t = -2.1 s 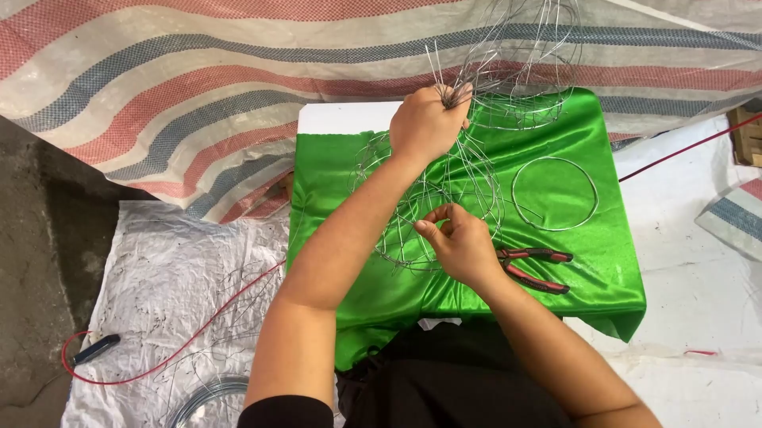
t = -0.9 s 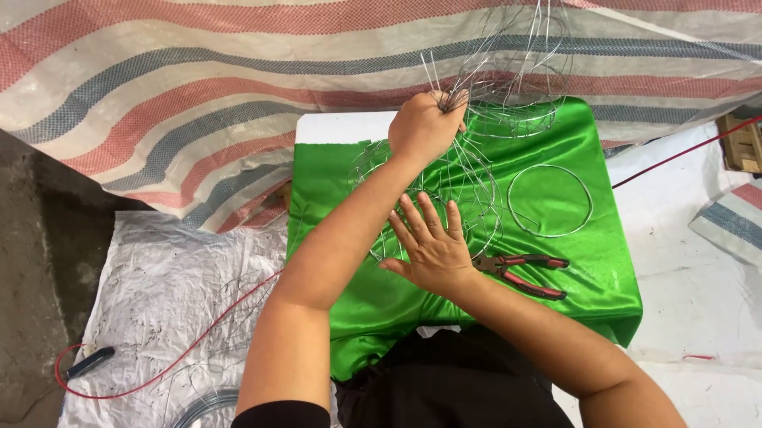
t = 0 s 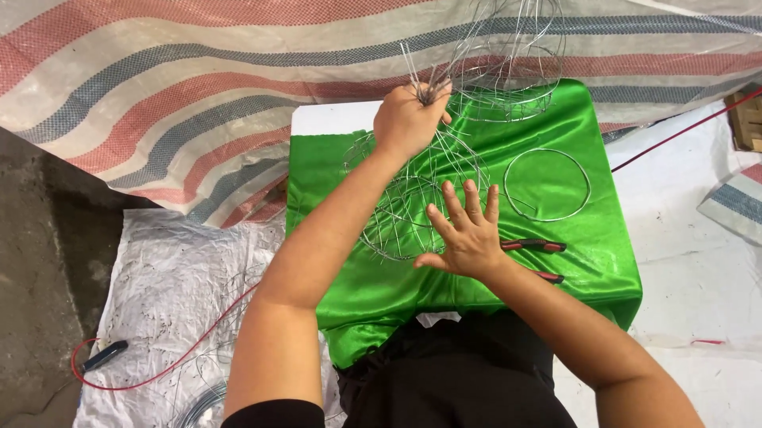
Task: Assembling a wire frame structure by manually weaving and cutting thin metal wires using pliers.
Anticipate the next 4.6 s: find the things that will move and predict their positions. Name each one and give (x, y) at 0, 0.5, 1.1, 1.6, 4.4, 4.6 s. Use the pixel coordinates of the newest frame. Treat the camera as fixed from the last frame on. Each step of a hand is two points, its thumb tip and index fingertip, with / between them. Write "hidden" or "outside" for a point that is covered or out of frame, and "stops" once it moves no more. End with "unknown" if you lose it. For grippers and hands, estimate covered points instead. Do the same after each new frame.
wire cage frame with loose ends: (423, 182) (416, 180) (422, 185) (412, 191) (393, 144) (397, 145)
left hand: (451, 93)/(447, 118) (442, 91)/(441, 116) (444, 97)/(438, 120) (420, 95)/(423, 125) unknown
right hand: (412, 264)/(424, 204) (414, 259)/(434, 185) (354, 301)/(339, 262) (354, 302)/(334, 277) (477, 188)/(474, 186) (477, 194)/(499, 161)

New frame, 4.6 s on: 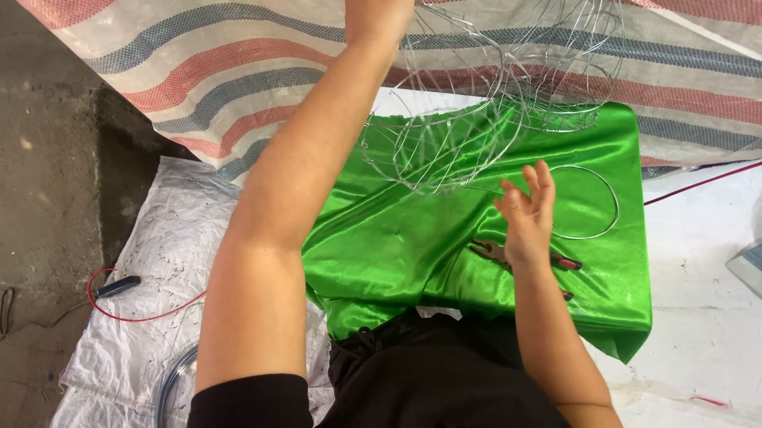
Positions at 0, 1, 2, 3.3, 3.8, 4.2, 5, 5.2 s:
wire cage frame with loose ends: (437, 129) (457, 137) (446, 124) (457, 117) (459, 123) (462, 130) (459, 136) (451, 136)
right hand: (506, 191)/(534, 163) (472, 203)/(501, 180) (517, 108)/(533, 70) (547, 162)/(488, 165) (522, 201)/(523, 193) (447, 191)/(440, 182) (457, 208)/(447, 233) (451, 210)/(442, 233)

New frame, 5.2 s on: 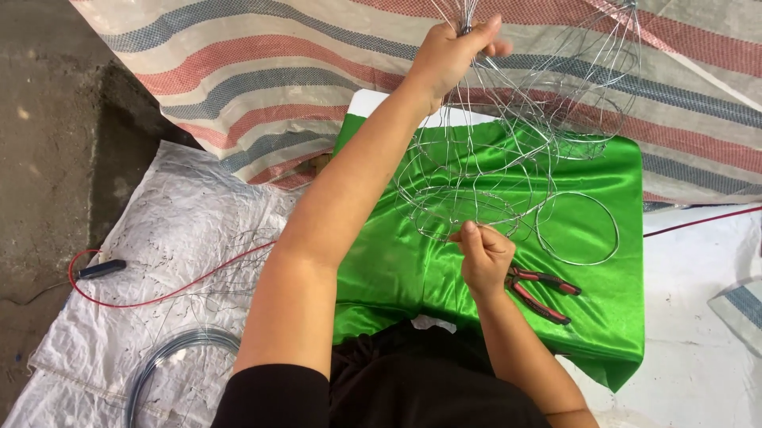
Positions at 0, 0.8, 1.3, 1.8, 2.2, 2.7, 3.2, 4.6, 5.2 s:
wire cage frame with loose ends: (476, 152) (457, 191) (472, 175) (471, 152) (463, 162) (455, 161) (459, 163) (452, 142) (453, 177)
left hand: (497, 18)/(496, 58) (540, 148)/(518, 156) (524, 102)/(502, 146) outside/(443, 51) outside/(415, 35) outside/(405, 44) (392, 19)/(398, 63) (428, 37)/(418, 76) (427, 40)/(439, 71)
right hand: (467, 225)/(454, 246) (501, 197)/(505, 178) (532, 215)/(553, 188) (554, 215)/(562, 168) (567, 196)/(556, 187) (531, 225)/(524, 222) (511, 238)/(505, 237) (574, 255)/(578, 249) (526, 264)/(532, 217)

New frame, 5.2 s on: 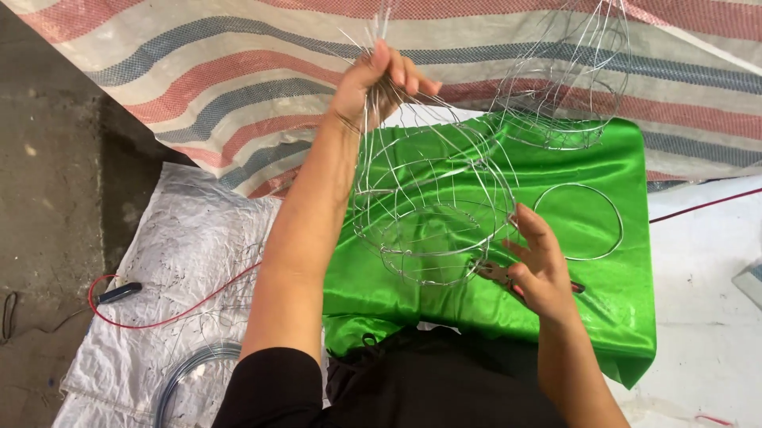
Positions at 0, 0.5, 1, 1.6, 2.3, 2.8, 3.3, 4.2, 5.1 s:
wire cage frame with loose ends: (431, 184) (435, 169) (438, 150) (418, 147) (408, 147) (429, 149) (439, 148) (445, 149) (459, 145)
left hand: (385, 49)/(402, 79) (442, 81)/(462, 72) unknown
right hand: (517, 267)/(522, 216) (491, 242)/(498, 217) (520, 156)/(515, 160) (480, 185)/(477, 182) (419, 219)/(421, 198) (450, 205)/(488, 165) (468, 198)/(493, 163) (491, 209)/(495, 183) (529, 189)/(508, 197)

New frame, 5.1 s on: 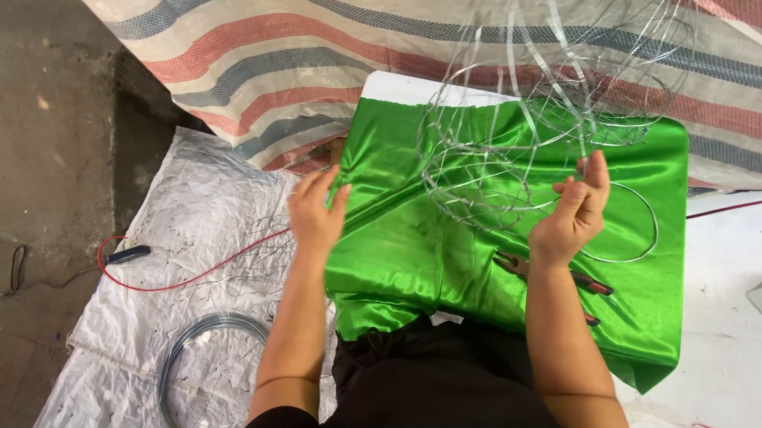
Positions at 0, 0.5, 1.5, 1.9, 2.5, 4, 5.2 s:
red and black pliers: (526, 271) (526, 271) (526, 271) (526, 271) (526, 271) (526, 271) (560, 291)
thin wire strand: hidden (301, 196) (551, 314) (558, 322) (544, 302) (548, 299) (539, 313)
left hand: (349, 192)/(342, 174) (300, 223)/(314, 224) (428, 347)/(435, 355) (429, 346)/(436, 357) (427, 340)/(435, 348) (443, 319)/(447, 328) (457, 316)/(463, 323)
right hand: (581, 184)/(554, 191) (553, 189)/(542, 191) (647, 229)/(628, 222) (671, 226)/(647, 215) (653, 185)/(641, 173) (636, 199)/(629, 204) (543, 306)/(568, 283)

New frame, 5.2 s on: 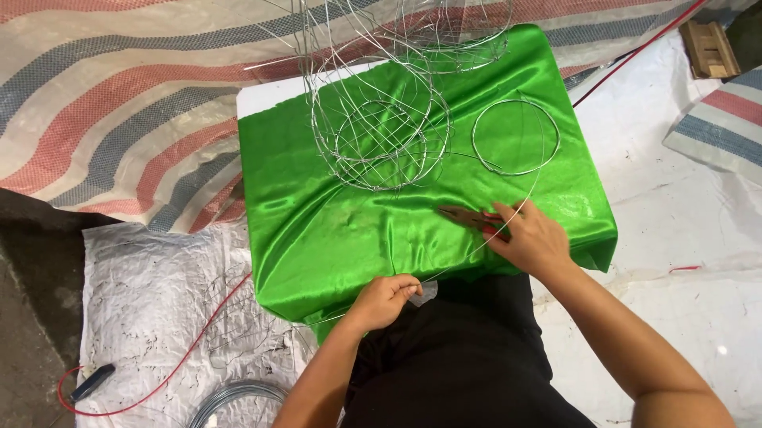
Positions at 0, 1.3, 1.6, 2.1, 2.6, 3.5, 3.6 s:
red and black pliers: (479, 221) (491, 315) (471, 307) (461, 307) (457, 307) (481, 174) (467, 144)
thin wire strand: (482, 247) (495, 257) (497, 264) (487, 259) (403, 297) (377, 260) (386, 249)
left hand: (414, 286)/(423, 290) (439, 294)/(440, 292) (446, 300)/(443, 300) (439, 302)/(439, 305) (431, 301)/(430, 308) (389, 256)/(392, 255) (396, 244)/(397, 243)
right hand: (486, 239)/(497, 208) (513, 343)/(497, 314) (486, 340)/(476, 306) (469, 333)/(468, 328) (467, 335)/(460, 326) (482, 203)/(489, 169) (464, 169)/(472, 137)

